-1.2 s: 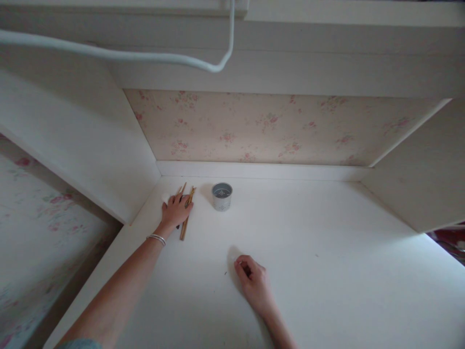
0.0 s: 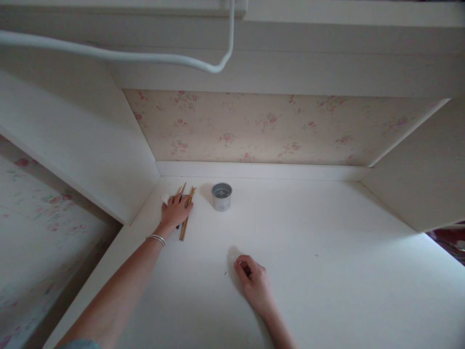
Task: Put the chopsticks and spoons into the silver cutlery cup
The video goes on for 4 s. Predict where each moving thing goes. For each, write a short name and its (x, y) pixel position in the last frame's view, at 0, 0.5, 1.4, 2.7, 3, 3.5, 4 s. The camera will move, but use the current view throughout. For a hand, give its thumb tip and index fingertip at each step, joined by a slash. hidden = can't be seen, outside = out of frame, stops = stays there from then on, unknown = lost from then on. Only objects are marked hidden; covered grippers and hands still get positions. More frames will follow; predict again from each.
silver cutlery cup: (222, 197) (222, 197) (222, 197) (222, 197) (221, 197) (230, 207) (242, 244)
light wooden chopstick: hidden hidden hidden hidden hidden (153, 264) (144, 258)
brown wooden chopstick: (180, 195) (180, 195) (179, 206) (179, 253) stops
white ceramic spoon: (165, 199) (165, 199) (166, 204) (170, 217) (173, 234) stops
left hand: (191, 203)/(189, 197) (191, 203)/(189, 197) (188, 212)/(189, 206) (176, 228)/(183, 226) (181, 249)/(186, 240) (156, 264)/(157, 260) (155, 258)/(157, 257)
right hand: (236, 263)/(235, 266) (236, 263)/(235, 266) (235, 264)/(234, 267) (230, 257)/(228, 253) (221, 210)/(225, 192) (231, 212)/(230, 209) (245, 261)/(242, 255)

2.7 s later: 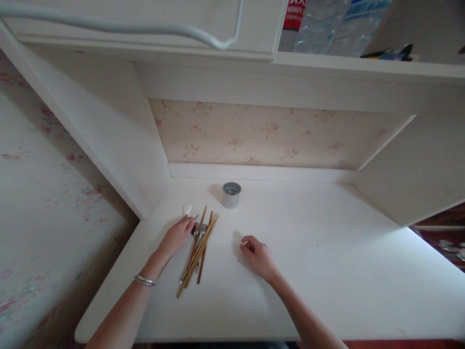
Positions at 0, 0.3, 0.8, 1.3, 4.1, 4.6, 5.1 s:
silver cutlery cup: (232, 195) (230, 195) (239, 204) (252, 235) hidden (253, 242) (252, 241)
light wooden chopstick: hidden hidden (182, 246) (186, 232) (262, 206) stops
light wooden chopstick: hidden hidden hidden hidden (246, 202) (264, 214) (256, 219)
white ceramic spoon: (187, 211) (190, 226) stops
left hand: (192, 222)/(196, 221) (198, 239)/(201, 233) (176, 253)/(175, 251) (181, 242)/(180, 243) unknown
right hand: (243, 245)/(240, 243) (233, 205)/(236, 189) (244, 205)/(242, 204) (259, 244)/(255, 241) (239, 221)/(240, 204) (265, 212)/(259, 214) (256, 222)/(251, 219)

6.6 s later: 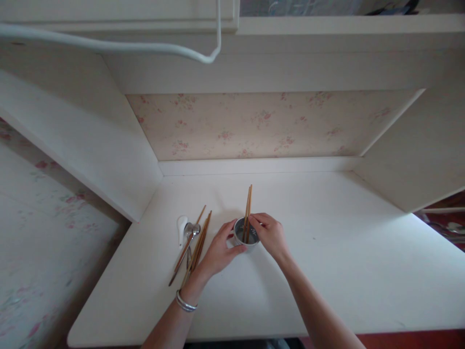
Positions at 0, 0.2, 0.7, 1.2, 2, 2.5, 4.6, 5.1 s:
brown wooden chopstick: (187, 244) (187, 244) (187, 244) (190, 239) (222, 174) (243, 192) hidden hidden
left hand: (247, 247)/(242, 221) (247, 248)/(244, 222) (197, 238)/(196, 241) (191, 243)/(191, 251) (236, 193)/(231, 191) (245, 205)/(244, 204) unknown
right hand: (251, 216)/(246, 218) (248, 225)/(249, 212) (239, 248)/(257, 215) (238, 251)/(253, 219) (239, 249)/(252, 220) (239, 249)/(251, 220) (185, 241)/(187, 231) (194, 238)/(196, 229)

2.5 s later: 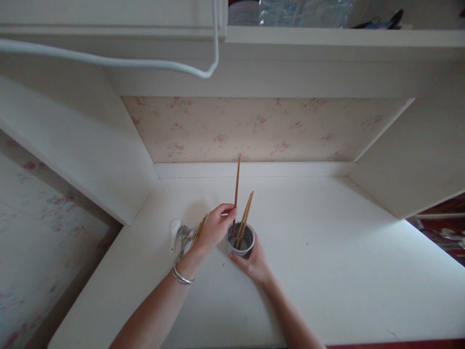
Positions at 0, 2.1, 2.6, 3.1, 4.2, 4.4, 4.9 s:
wooden chopstick: hidden hidden (193, 250) (247, 197) hidden hidden hidden
right hand: (231, 255)/(244, 225) (176, 246)/(179, 235) (185, 243)/(188, 233) (239, 210)/(263, 183) (245, 233)/(249, 215) (236, 258)/(252, 223) (235, 256)/(249, 230)

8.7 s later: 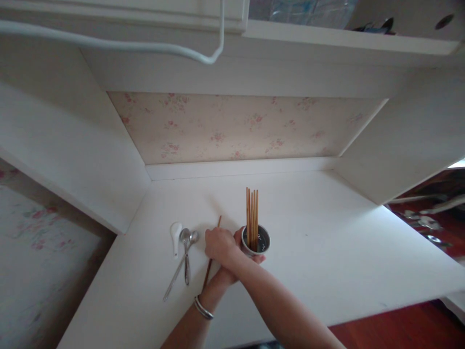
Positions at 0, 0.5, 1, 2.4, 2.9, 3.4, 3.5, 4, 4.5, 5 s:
silver cutlery cup: hidden hidden hidden (257, 246) (256, 246) (257, 246) (257, 246) (251, 240) stops
dark wooden chopstick: (212, 254) (211, 238) (280, 215) (265, 220) (261, 221) (265, 222) (265, 222) hidden hidden hidden
long metal spoon: (180, 266) (180, 266) (180, 266) (180, 266) (180, 266) (180, 266) (180, 266) (180, 266) (188, 255) (190, 246)
right hand: (211, 243)/(212, 241) (211, 237)/(212, 238) (269, 228)/(263, 225) (266, 221)/(262, 225) (262, 224)/(258, 223) (251, 262)/(256, 230) (248, 260)/(253, 233) (242, 253)/(249, 226) stops

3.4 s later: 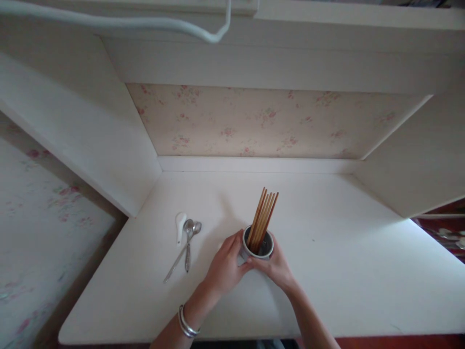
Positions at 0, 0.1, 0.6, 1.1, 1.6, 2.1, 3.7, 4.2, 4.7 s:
silver cutlery cup: (257, 244) (257, 244) (252, 237) (252, 237) (251, 237) (252, 238) hidden (252, 240) (246, 242)
long metal spoon: (182, 252) (182, 252) (182, 252) (189, 244) (191, 236) (237, 206) (244, 220) stops
metal spoon with patterned handle: (188, 245) (188, 245) (188, 245) (188, 245) (188, 245) (188, 245) (188, 245) (201, 233) (251, 221)
left hand: (252, 261)/(247, 233) (245, 259)/(241, 237) (192, 239)/(187, 244) (196, 240)/(192, 244) (194, 230)/(196, 232) (233, 194)/(230, 199) unknown
right hand: (249, 259)/(258, 228) (247, 257)/(255, 230) (241, 249)/(252, 223) (241, 249)/(252, 222) (241, 249)/(252, 223) (242, 250)/(252, 222) (209, 253)/(209, 246) (197, 239)/(198, 237) (248, 228)/(241, 229)

